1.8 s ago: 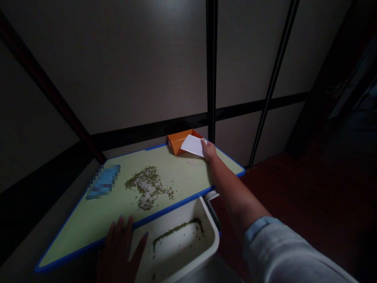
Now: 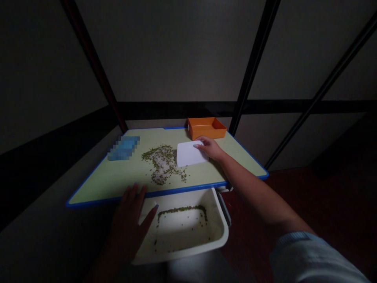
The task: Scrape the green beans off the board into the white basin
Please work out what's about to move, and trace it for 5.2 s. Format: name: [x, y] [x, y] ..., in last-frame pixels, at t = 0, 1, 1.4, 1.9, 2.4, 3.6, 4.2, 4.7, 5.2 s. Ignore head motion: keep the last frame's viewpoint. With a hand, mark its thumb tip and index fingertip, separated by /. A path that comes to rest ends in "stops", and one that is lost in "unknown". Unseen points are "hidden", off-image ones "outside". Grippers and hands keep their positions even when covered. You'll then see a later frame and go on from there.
white plastic scraper card: [191, 153] [195, 157] [198, 157] [200, 159] [200, 158] [198, 161] [200, 160] [202, 161] [206, 165]
right hand: [194, 146]/[195, 143] [196, 149]/[196, 145] [199, 150]/[200, 146] [200, 151]/[202, 147] [200, 151]/[202, 146] [199, 153]/[200, 149] [200, 153]/[202, 148] [202, 154]/[205, 149] [208, 158]/[210, 154]

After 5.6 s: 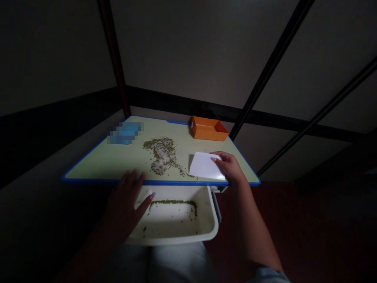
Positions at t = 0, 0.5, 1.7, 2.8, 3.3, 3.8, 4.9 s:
white plastic scraper card: [207, 165] [208, 167] [204, 170] [201, 171] [203, 167] [199, 170] hidden
right hand: [212, 159]/[210, 155] [213, 161]/[211, 157] [209, 163]/[206, 158] [207, 165]/[204, 160] [210, 161]/[208, 155] [204, 163]/[203, 158] unknown

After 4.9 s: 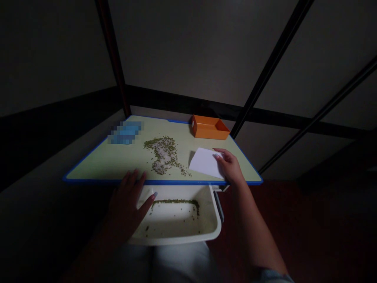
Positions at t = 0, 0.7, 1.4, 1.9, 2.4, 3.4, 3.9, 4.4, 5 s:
white plastic scraper card: hidden [208, 165] [209, 163] [209, 161] [214, 156] [209, 165] [208, 166] [205, 167] [209, 162]

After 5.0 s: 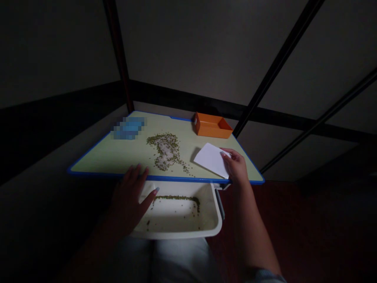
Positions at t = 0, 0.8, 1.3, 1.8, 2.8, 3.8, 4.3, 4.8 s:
white plastic scraper card: [211, 160] [210, 162] [210, 163] [210, 165] [206, 165] stops
right hand: [220, 153]/[220, 151] [218, 155]/[217, 152] [218, 155]/[217, 152] [216, 157]/[216, 154] [213, 157]/[211, 153] stops

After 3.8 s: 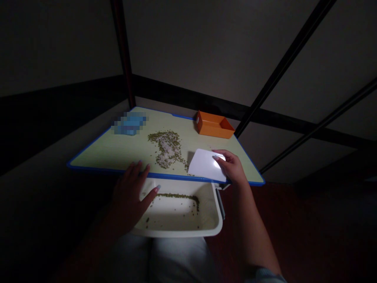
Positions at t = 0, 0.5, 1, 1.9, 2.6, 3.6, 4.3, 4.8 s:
white plastic scraper card: [207, 164] [206, 163] [205, 165] [206, 164] [209, 159] [194, 176] [202, 167] [223, 146]
left hand: [155, 187]/[149, 168] [155, 187]/[149, 168] [155, 186]/[149, 168] [155, 187]/[149, 168] [152, 187]/[149, 167] [148, 184]/[145, 167] stops
right hand: [214, 157]/[213, 153] [214, 156]/[213, 152] [212, 158]/[211, 153] [214, 158]/[213, 153] [217, 154]/[219, 151] [206, 187]/[201, 186] [209, 180]/[203, 171] [230, 148]/[225, 152]

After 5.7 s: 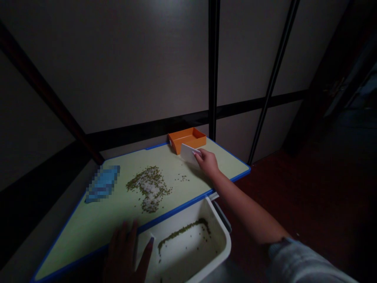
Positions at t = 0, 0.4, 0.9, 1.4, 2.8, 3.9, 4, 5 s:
white plastic scraper card: [191, 155] [181, 164] [202, 153] [199, 156] [197, 160] [195, 163] [195, 163] [201, 158]
right hand: [194, 153]/[194, 157] [187, 162]/[189, 167] [209, 147]/[206, 152] [206, 151]/[205, 155] [206, 154]/[205, 159] [204, 156]/[204, 161] [203, 155]/[204, 161] [208, 153]/[208, 160]

